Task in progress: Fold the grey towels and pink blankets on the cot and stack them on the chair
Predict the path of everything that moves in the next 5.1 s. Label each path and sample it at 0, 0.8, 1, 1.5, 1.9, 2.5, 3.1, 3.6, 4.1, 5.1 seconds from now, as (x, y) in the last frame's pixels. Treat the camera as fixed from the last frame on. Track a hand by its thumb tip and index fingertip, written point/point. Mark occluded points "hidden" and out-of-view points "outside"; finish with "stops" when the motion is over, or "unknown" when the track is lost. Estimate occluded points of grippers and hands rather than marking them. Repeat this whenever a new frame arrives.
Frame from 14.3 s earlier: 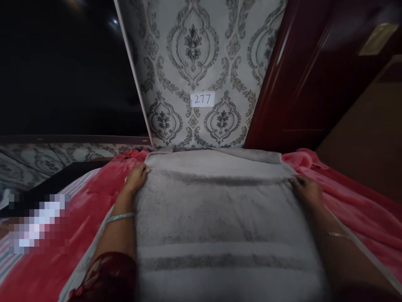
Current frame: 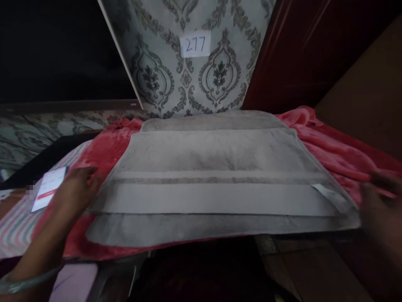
grey striped towel: (214, 168) (213, 172) (212, 169) (213, 169) (213, 165) (213, 165) (201, 158) (198, 159) (202, 157) (215, 152)
left hand: (107, 174)/(106, 173) (193, 132)/(192, 134) (193, 129)/(192, 132) (193, 132)/(193, 132) (201, 178)/(210, 163) (196, 185)/(210, 169) (204, 194)/(216, 178) stops

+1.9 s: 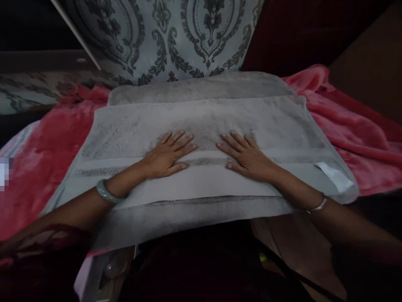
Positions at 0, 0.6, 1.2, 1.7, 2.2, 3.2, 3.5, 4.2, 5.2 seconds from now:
grey striped towel: (204, 147) (204, 147) (189, 138) (186, 139) (191, 137) (206, 132) (203, 133) (205, 146) (205, 146)
left hand: (190, 164)/(200, 145) (184, 173)/(199, 154) (193, 182)/(208, 164) (194, 185)/(209, 165) (194, 184)/(210, 164) (193, 182)/(209, 164) (193, 182)/(210, 164) (194, 181)/(209, 163) (179, 186)/(181, 163)
right hand: (224, 165)/(215, 144) (267, 156)/(267, 136) (309, 137)/(309, 128) (298, 102)/(295, 99) unknown

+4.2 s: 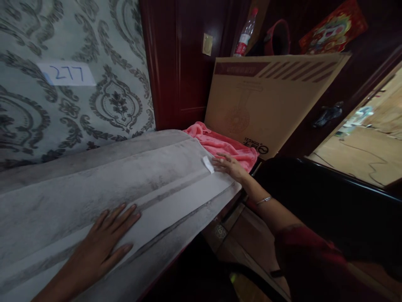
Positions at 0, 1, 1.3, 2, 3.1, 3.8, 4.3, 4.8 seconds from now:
grey striped towel: (126, 191) (126, 191) (126, 191) (122, 221) (135, 208) (133, 206) (132, 204) (133, 207)
left hand: (130, 243)/(139, 215) (111, 261)/(112, 232) outside outside outside unknown
right hand: (218, 162)/(215, 160) (178, 214)/(167, 199) (180, 213)/(169, 197) (175, 213)/(170, 196) (173, 212)/(168, 197) (124, 193)/(122, 183) (118, 196)/(118, 185) (115, 195)/(115, 183)

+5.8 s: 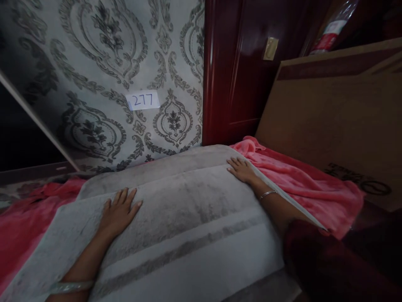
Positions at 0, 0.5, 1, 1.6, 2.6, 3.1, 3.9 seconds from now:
left hand: (137, 201)/(134, 189) (139, 204)/(134, 192) (140, 204)/(135, 193) (139, 212)/(143, 196) (95, 218)/(89, 209) (88, 219)/(90, 209) outside/(22, 230)
right hand: (227, 168)/(226, 161) (216, 168)/(217, 161) (165, 196)/(168, 184) (170, 195)/(172, 183) (161, 201)/(161, 187) (149, 193)/(147, 184) (97, 216)/(95, 204)

